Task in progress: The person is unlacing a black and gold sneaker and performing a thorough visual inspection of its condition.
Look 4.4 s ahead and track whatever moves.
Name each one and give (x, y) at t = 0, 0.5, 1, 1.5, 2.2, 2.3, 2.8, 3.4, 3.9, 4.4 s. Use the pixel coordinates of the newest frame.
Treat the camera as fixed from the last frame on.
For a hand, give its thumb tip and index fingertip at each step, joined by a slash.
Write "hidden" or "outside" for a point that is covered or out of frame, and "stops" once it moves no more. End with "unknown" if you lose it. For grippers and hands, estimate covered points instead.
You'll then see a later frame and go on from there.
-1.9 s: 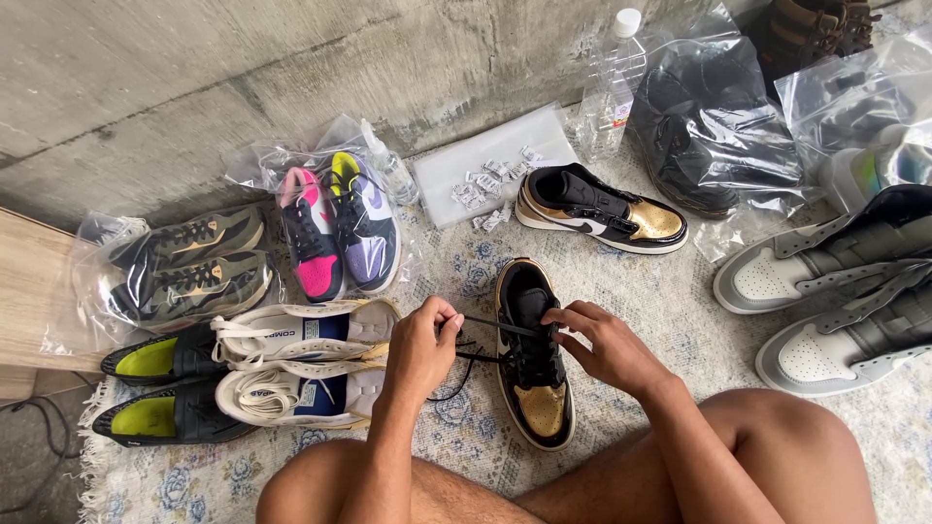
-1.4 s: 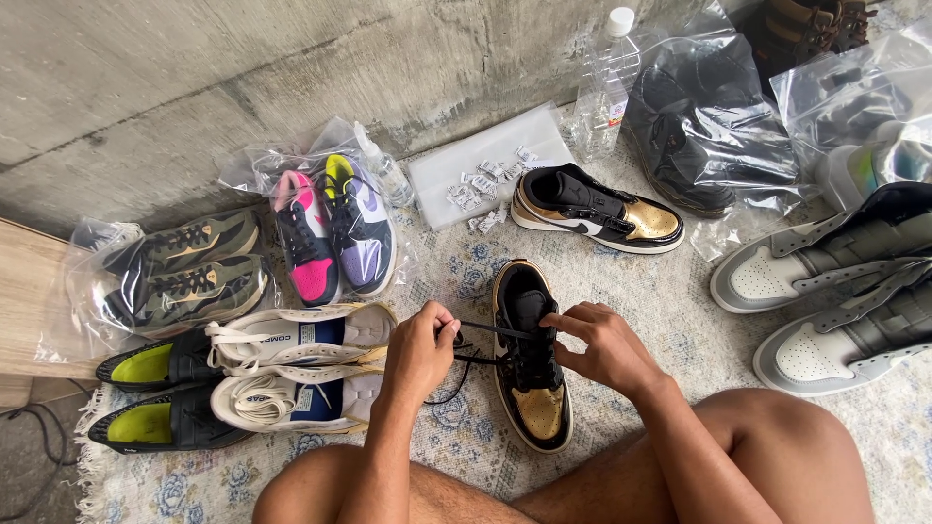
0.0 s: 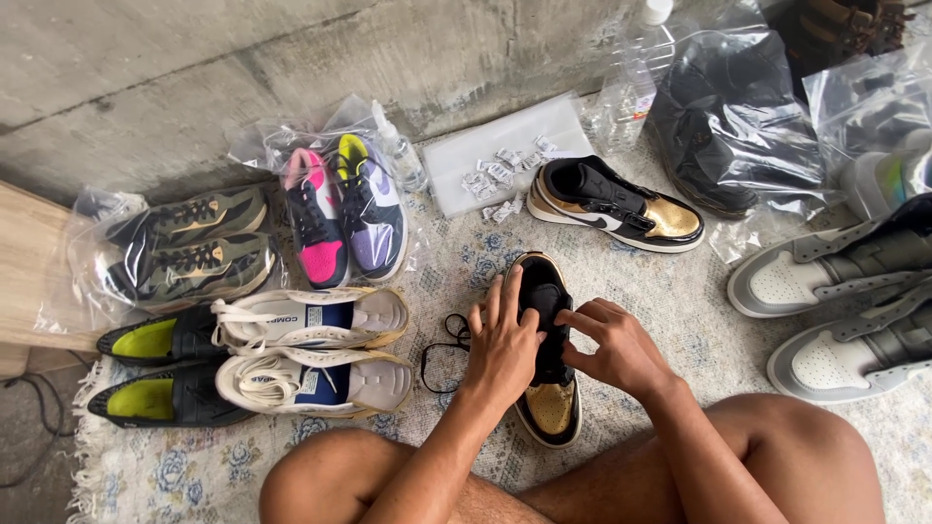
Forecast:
black and gold sneaker: (545, 351) (533, 350) (530, 349) (535, 346) (540, 344) (539, 346) (539, 347) (539, 346) (536, 354) (543, 375)
black shoelace: (454, 342) (454, 342) (454, 342) (454, 342) (454, 342) (454, 342) (454, 342) (454, 342) (454, 342) (475, 347)
left hand: (538, 334)/(528, 330) (529, 327)/(523, 328) (536, 330)/(526, 328) (523, 329)/(519, 328) (524, 325)/(519, 335) (522, 326)/(518, 336) (524, 327)/(518, 333) (524, 325)/(519, 330) (524, 336)/(518, 342) (571, 407)/(572, 391)
right hand: (570, 344)/(556, 318) (562, 343)/(552, 322) (533, 300)/(529, 282) (542, 306)/(539, 299) (547, 308)/(541, 301) (548, 308)/(542, 300) (535, 301)/(538, 294) (537, 306)/(532, 298) (580, 296)/(590, 293) (575, 360)/(557, 380)

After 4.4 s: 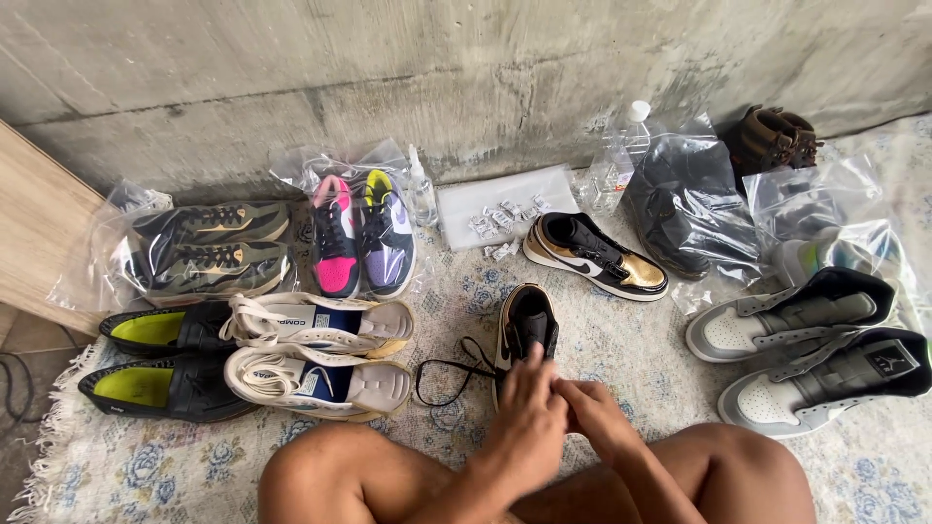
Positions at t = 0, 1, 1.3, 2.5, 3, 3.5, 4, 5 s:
black shoelace: (469, 368) (551, 361) (554, 361) (529, 392) (544, 393) (552, 391) stops
left hand: (553, 421)/(553, 409) (512, 364)/(507, 373) (511, 366)/(504, 376) (507, 386)/(499, 388) (511, 384)/(503, 388) (501, 368)/(489, 372) (489, 361)/(485, 362) (489, 355)/(477, 354)
right hand: (556, 385)/(538, 403) (623, 376)/(622, 387) (623, 372)/(623, 383) (538, 417)/(542, 402) (590, 421)/(586, 422) (618, 424)/(607, 433) (609, 420)/(598, 421) (605, 430)/(605, 419)

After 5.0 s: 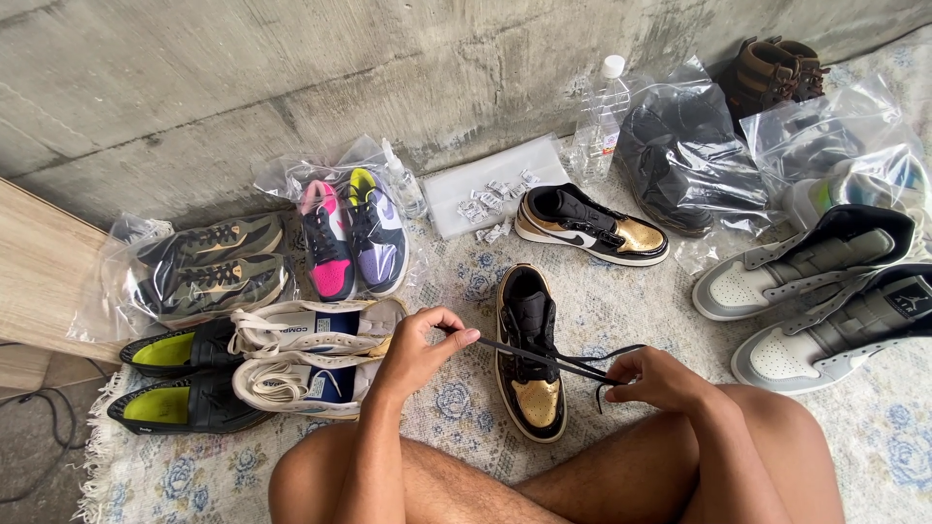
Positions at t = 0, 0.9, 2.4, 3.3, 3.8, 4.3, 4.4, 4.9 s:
left hand: (476, 338)/(465, 338) (476, 314)/(456, 292) (470, 315)/(481, 306) (488, 344)/(499, 337) (491, 348)/(500, 337) (503, 348)/(505, 337) stops
right hand: (609, 399)/(610, 388) (602, 421)/(605, 424) (600, 409)/(592, 408) (563, 330)/(559, 315) (510, 306)/(506, 282) (515, 328)/(501, 287) (519, 325)/(503, 289) (528, 318)/(499, 280)

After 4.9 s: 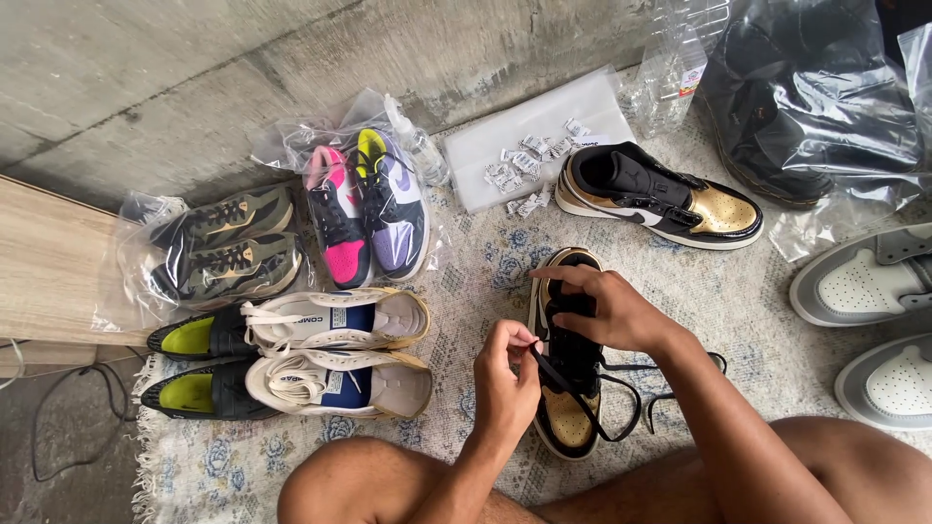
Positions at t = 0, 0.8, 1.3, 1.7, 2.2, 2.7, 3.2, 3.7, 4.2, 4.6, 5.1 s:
black shoelace: (574, 381) (577, 384) (577, 382) (576, 381) (577, 379) (526, 338) (568, 365) (574, 366) (577, 369) (590, 369) (590, 369)
left hand: (532, 355)/(530, 344) (540, 350)/(536, 339) (547, 340)/(537, 334) (553, 341)/(542, 332) (513, 328)/(522, 342) (382, 310)/(388, 300) (546, 341)/(536, 326) (539, 340)/(532, 335) (550, 344)/(539, 340) (544, 342)/(539, 345) (544, 339)/(538, 345)
right hand: (568, 323)/(532, 274) (579, 330)/(542, 293) (564, 322)/(564, 321) (564, 335)/(566, 333) (564, 333)/(566, 331) (564, 334)/(565, 332) (566, 335)/(569, 334) (566, 336)/(569, 335) (566, 336)/(569, 335) (569, 335)/(573, 336) (600, 323)/(599, 322)

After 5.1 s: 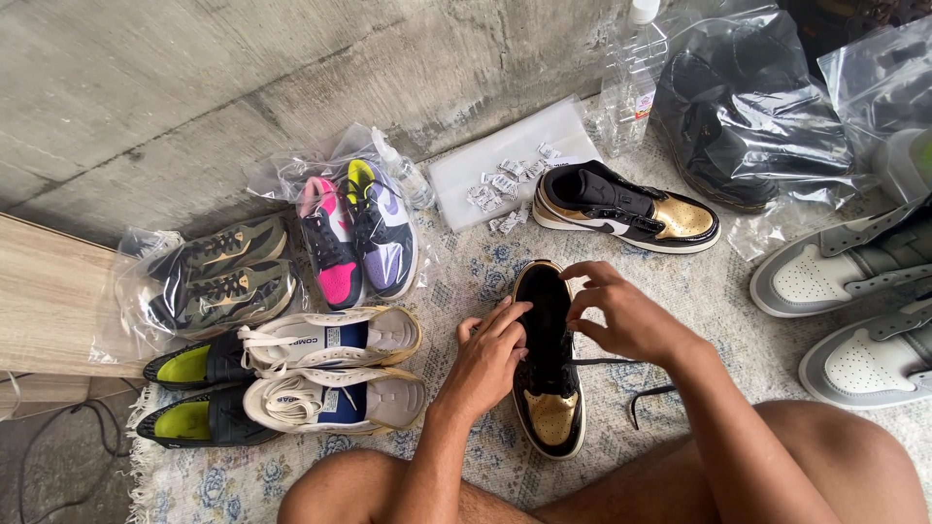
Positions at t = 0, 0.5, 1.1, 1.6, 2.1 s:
black shoelace: (565, 362) (565, 362) (556, 353) (560, 330) (565, 323)
right hand: (574, 327)/(573, 327) (574, 334)/(577, 316) (566, 327)/(560, 321) (631, 285)/(624, 272) (714, 237)/(718, 221)

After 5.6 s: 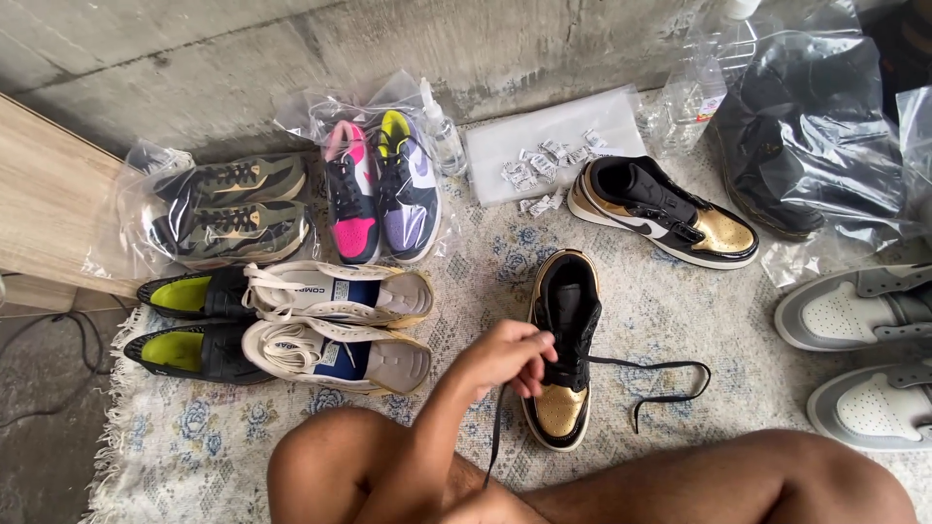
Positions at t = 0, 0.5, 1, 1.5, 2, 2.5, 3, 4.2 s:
left hand: (547, 336)/(550, 357) (518, 328)/(515, 285) (551, 324)/(539, 274) (549, 329)/(538, 278) (551, 352)/(541, 350) (552, 346)/(545, 346) (542, 329)/(541, 336) (562, 334)/(552, 340)

